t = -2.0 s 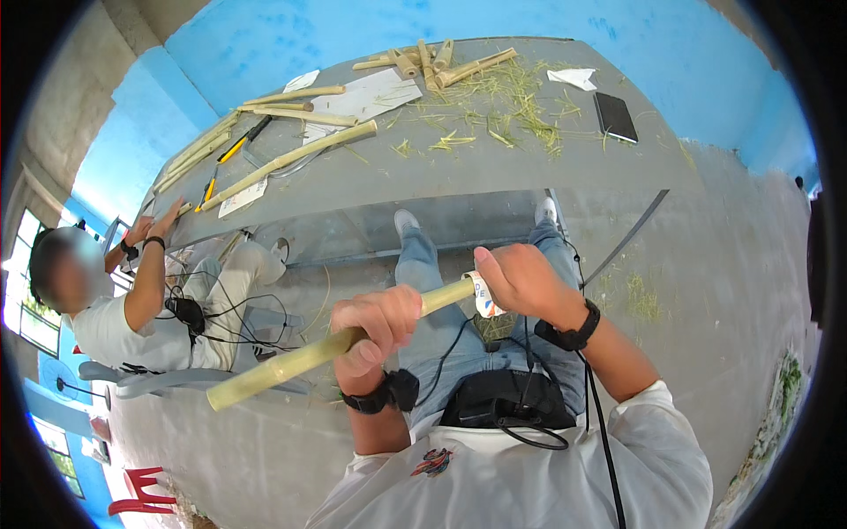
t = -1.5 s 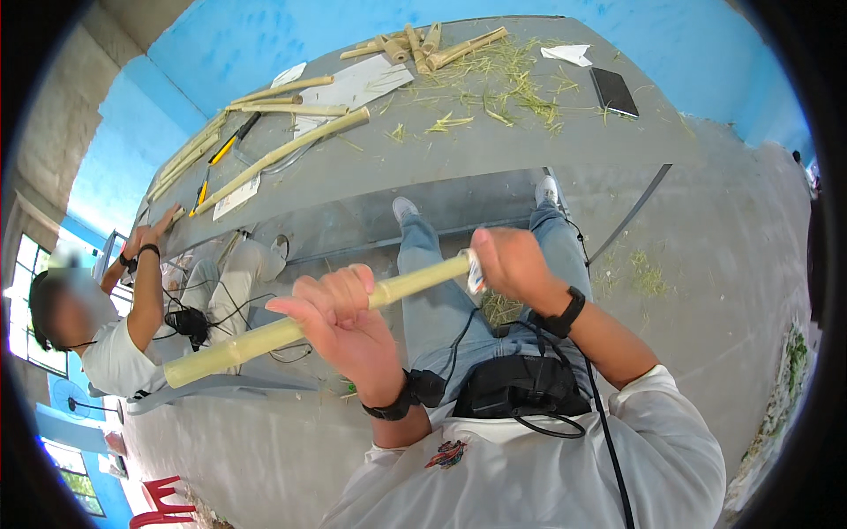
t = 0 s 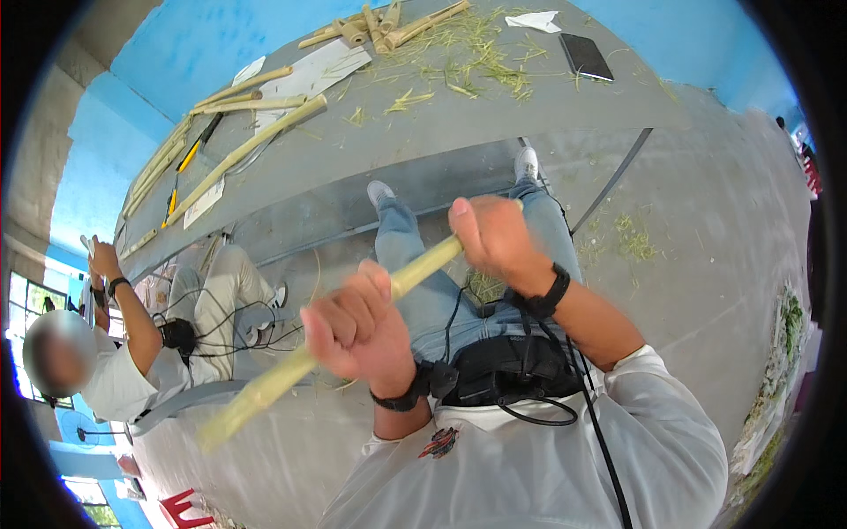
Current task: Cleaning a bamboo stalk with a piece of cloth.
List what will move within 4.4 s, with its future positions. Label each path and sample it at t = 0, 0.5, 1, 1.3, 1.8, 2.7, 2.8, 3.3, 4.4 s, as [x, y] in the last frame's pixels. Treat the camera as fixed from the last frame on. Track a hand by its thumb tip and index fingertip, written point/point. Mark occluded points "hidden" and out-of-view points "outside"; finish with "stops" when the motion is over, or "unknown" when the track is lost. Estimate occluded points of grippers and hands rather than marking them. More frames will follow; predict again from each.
long pale green bamboo stalk: [368, 298] [341, 320] [349, 322] [324, 325] [346, 322] [298, 340] [303, 336] [325, 310] [332, 311]
white printed cloth with grey backing: [461, 272] [465, 288] [462, 289] [460, 298] [481, 289] [540, 242] [553, 232] [498, 259] [538, 305]
left hand: [290, 312]/[339, 338] [247, 340]/[306, 363] [254, 351]/[315, 373] [258, 330]/[312, 352] [303, 307]/[343, 342] [183, 347]/[235, 380] [195, 346]/[244, 379] [269, 274]/[311, 324] [236, 299]/[282, 346]
right hand: [457, 212]/[470, 235] [451, 243]/[465, 264] [439, 252]/[455, 253] [425, 250]/[451, 262] [453, 245]/[476, 264] [541, 190]/[532, 226] [550, 180]/[534, 215] [490, 197]/[487, 236] [505, 298]/[516, 292]

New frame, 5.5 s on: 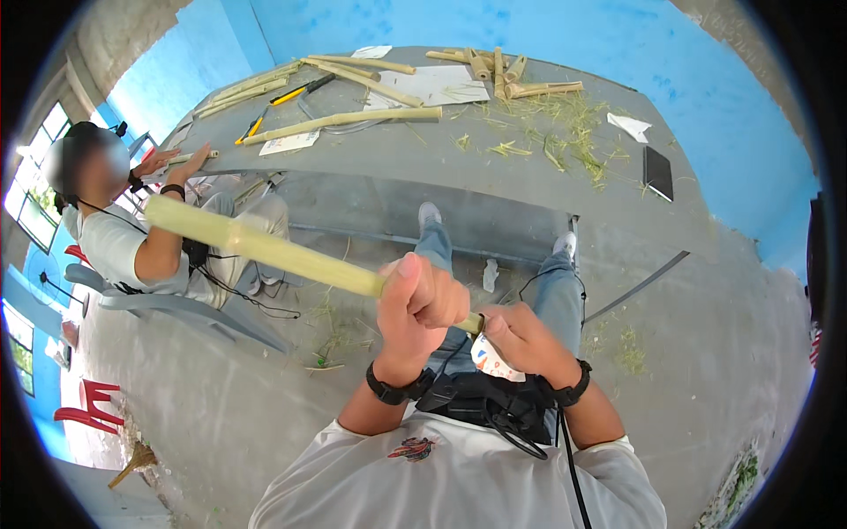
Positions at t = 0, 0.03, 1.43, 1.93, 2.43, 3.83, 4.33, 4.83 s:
long pale green bamboo stalk: [384, 287] [383, 288] [463, 126] [461, 128] [470, 146] [479, 143] [486, 143] [501, 153]
white printed cloth with grey backing: [492, 356] [495, 353] [550, 193] [546, 185] [529, 208] [543, 192] [552, 193] hidden
left hand: [403, 256]/[411, 307] [404, 257]/[412, 309] [448, 68]/[463, 119] [411, 78]/[433, 120] [425, 89]/[444, 137] [439, 88]/[465, 136] [431, 95]/[452, 140] [461, 103]/[479, 148]
right hand: [486, 317]/[484, 327] [486, 320]/[484, 329] [550, 151]/[553, 197] [539, 141]/[553, 187] [535, 175]/[542, 183] [540, 153]/[548, 175] [551, 151]/[562, 181] [528, 150]/[543, 180]

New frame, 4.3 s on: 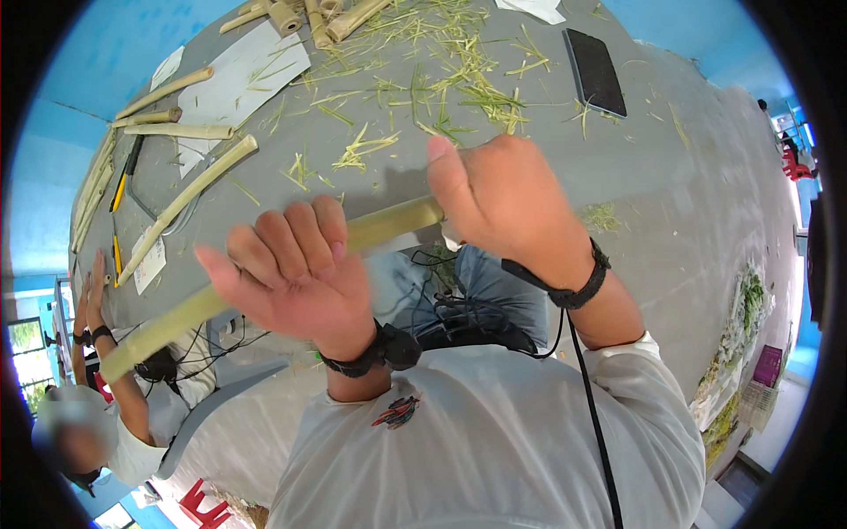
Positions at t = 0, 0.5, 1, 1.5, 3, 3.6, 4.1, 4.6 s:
long pale green bamboo stalk: [318, 247] [346, 246] [305, 271] [302, 260] [289, 252] [300, 271] [326, 299] [299, 285]
left hand: [201, 248]/[273, 289] [240, 243]/[311, 287] [138, 325]/[221, 353] [146, 277]/[223, 315] [104, 337]/[149, 358] [133, 381]/[182, 378] [140, 391]/[205, 390] [135, 348]/[210, 369]
right hand: [427, 165]/[459, 193] [389, 180]/[430, 207] [385, 183]/[423, 216] [360, 186]/[402, 231] [399, 162]/[425, 194] [388, 194]/[423, 220] [422, 201]/[447, 234] [438, 180]/[469, 215]

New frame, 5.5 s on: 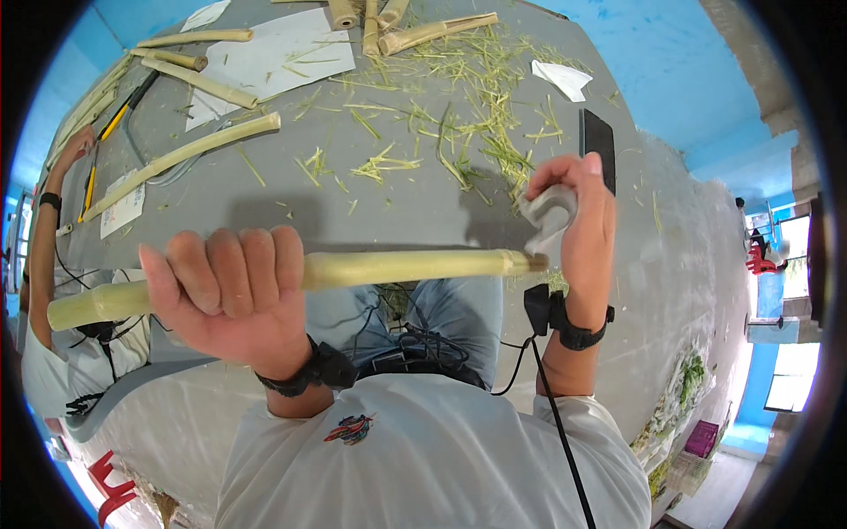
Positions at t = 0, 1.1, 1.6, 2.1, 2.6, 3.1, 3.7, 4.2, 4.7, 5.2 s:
long pale green bamboo stalk: [312, 271] [286, 241] [287, 243] [285, 246] [312, 212] [578, 177] [558, 193] [461, 235] [445, 253] [437, 263]
white printed cloth with grey backing: [549, 217] [479, 219] [470, 207] [451, 216] [432, 240] [527, 237] [547, 206] [564, 216] [549, 231] [555, 240]
left hand: [142, 247]/[203, 312] [150, 221]/[201, 272] [166, 218]/[219, 270] [182, 210]/[238, 273] [197, 148]/[263, 209] [495, 263]/[428, 141] [427, 310]/[424, 291] [363, 295]/[337, 293] [367, 303]/[350, 305] [373, 302]/[353, 300]
right hand: [601, 159]/[541, 192] [491, 248]/[477, 189] [479, 235]/[476, 187] [459, 233]/[451, 182] [436, 254]/[432, 211] [559, 212]/[510, 190] [601, 190]/[568, 171] [619, 188]/[586, 187] [582, 173]/[573, 211] [582, 183]/[581, 224]

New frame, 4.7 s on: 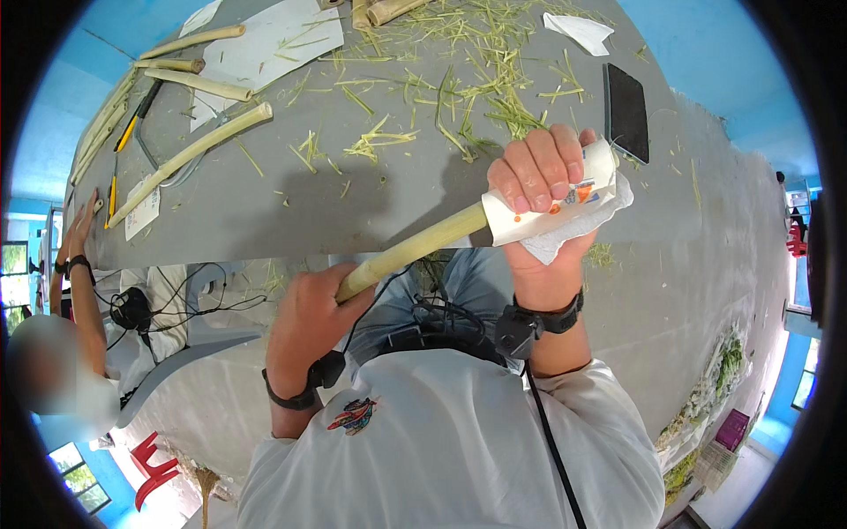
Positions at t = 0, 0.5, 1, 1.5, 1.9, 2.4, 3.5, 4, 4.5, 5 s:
long pale green bamboo stalk: [443, 233] [438, 243] [424, 246] [437, 233] [433, 229] [398, 253] [393, 261] [389, 241] [406, 248] [376, 236]
white printed cloth with grey backing: [561, 205] [572, 216] [554, 217] [521, 187] [542, 168] [511, 169] [547, 136] [440, 172] [609, 113] [510, 135]
left hand: [373, 286]/[357, 287] [379, 284]/[360, 282] [372, 289]/[352, 287] [385, 297]/[356, 305] [383, 292]/[352, 299] [380, 289]/[363, 279] [374, 288]/[363, 266] [391, 264]/[377, 237] [387, 278]/[373, 257] [360, 275]/[345, 256]
right hand: [599, 135]/[588, 181] [601, 147]/[601, 196] [585, 152]/[579, 199] [591, 176]/[541, 137] [583, 156]/[529, 130] [559, 153]/[516, 129] [560, 143]/[532, 111] [499, 153]/[469, 122] [619, 123]/[587, 97] [557, 139]/[531, 113]

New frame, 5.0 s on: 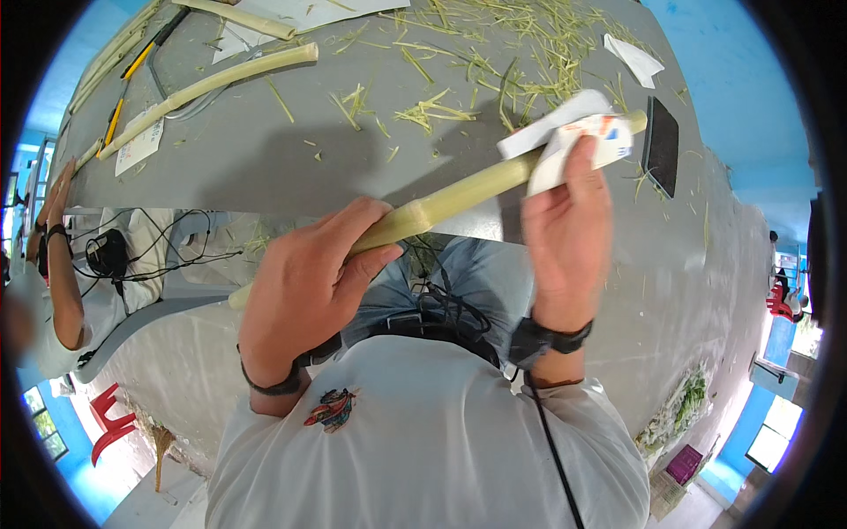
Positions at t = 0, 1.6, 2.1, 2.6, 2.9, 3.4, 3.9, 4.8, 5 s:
long pale green bamboo stalk: [421, 214] [372, 183] [391, 189] [390, 204] [395, 199] [425, 184] [425, 189] [438, 174] [459, 179]
white printed cloth with grey backing: [572, 142] [585, 130] [622, 139] [628, 138] [617, 133] [611, 101] [554, 122] [557, 124] [568, 123]
left hand: [393, 253]/[378, 230] [338, 205]/[349, 169] [353, 212]/[357, 176] [367, 214]/[345, 222] [383, 218]/[358, 212] [399, 216]/[382, 188] [399, 220]/[384, 195] [397, 201]/[375, 183] [420, 198]/[392, 182]
right hand: [616, 158]/[596, 127] [621, 147]/[592, 116] [657, 163]/[638, 121] [630, 156]/[602, 122] [619, 148]/[591, 116] [602, 124]/[572, 92] [567, 132]/[538, 99] [573, 138]/[554, 100] [559, 137]/[564, 102]

